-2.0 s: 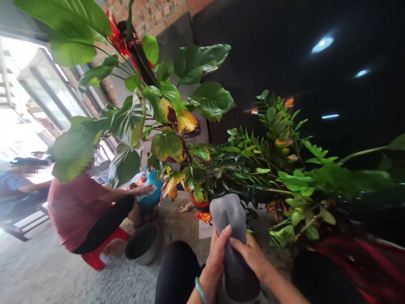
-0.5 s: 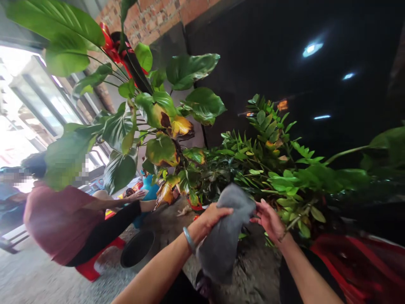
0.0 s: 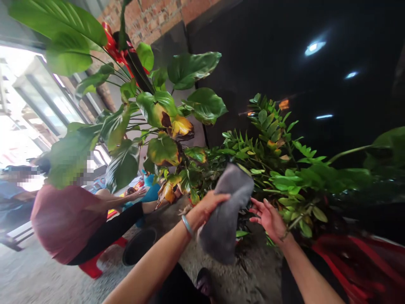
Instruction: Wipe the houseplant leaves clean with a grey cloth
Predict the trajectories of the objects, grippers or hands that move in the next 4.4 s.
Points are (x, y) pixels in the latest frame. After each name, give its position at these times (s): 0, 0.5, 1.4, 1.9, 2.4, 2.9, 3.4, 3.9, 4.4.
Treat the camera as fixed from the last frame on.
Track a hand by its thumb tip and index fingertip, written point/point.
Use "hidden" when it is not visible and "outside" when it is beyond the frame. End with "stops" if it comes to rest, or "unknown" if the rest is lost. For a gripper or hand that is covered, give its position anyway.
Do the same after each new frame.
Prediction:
grey cloth: (225, 211) (225, 192) (218, 204) (208, 216) (190, 227) (199, 254) (211, 267) (208, 254) (217, 219)
left hand: (233, 198)/(232, 197) (228, 182)/(227, 180) (223, 190)/(224, 188) (212, 205)/(214, 199) (196, 204)/(198, 201) (208, 243)/(212, 226) (219, 252)/(220, 241) (217, 238)/(215, 236) (220, 204)/(220, 203)
right hand: (260, 197)/(250, 201) (260, 198)/(250, 201) (260, 198)/(252, 202) (250, 210)/(252, 206) (250, 211)/(253, 209) (253, 208)/(253, 204) (255, 206)/(252, 203) stops

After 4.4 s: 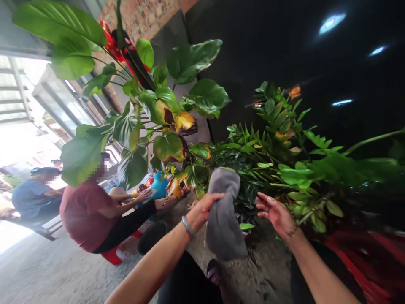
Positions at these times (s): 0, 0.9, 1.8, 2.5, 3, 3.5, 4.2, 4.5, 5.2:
grey cloth: (223, 213) (229, 173) (223, 221) (220, 187) (210, 193) (198, 196) (209, 213) (205, 215) (206, 190)
left hand: (226, 198)/(226, 198) (235, 166)/(233, 161) (235, 211)/(237, 203) (224, 180)/(223, 175) (212, 185)/(210, 180) (197, 187)/(195, 183) (209, 201)/(208, 199) (205, 201)/(205, 197) (205, 183)/(204, 182)
right hand: (264, 199)/(260, 195) (267, 195)/(263, 195) (268, 195)/(265, 197) (266, 195)/(259, 196) (265, 196)/(261, 198) (263, 200)/(258, 200) (259, 203)/(252, 198) (264, 201)/(256, 199) (263, 201)/(256, 197)

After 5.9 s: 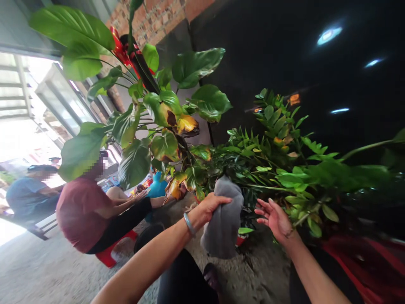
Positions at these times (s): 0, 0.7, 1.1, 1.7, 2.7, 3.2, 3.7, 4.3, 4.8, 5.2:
grey cloth: (223, 218) (233, 205) (231, 231) hidden (214, 254) (206, 244) (211, 215) (217, 203) (221, 191) (230, 176)
left hand: (233, 201)/(231, 198) (240, 194)/(240, 186) (243, 214)/(244, 209) unknown

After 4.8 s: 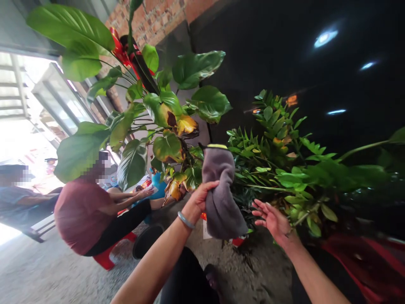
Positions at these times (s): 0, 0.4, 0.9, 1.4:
grey cloth: (221, 192) (231, 177) (227, 198) (225, 232)
left hand: (223, 188)/(222, 188) (233, 170)/(232, 166) (228, 190)/(229, 184) (230, 225)/(232, 213)

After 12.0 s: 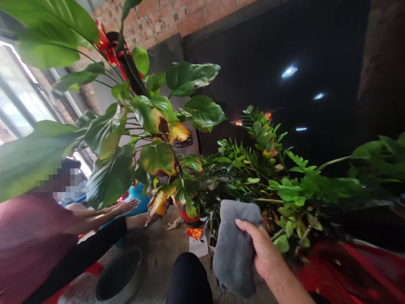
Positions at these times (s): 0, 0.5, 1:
grey cloth: (237, 245) (238, 242) (245, 211)
right hand: (235, 219)/(242, 223) (236, 227)/(241, 228) (239, 213)/(241, 213)

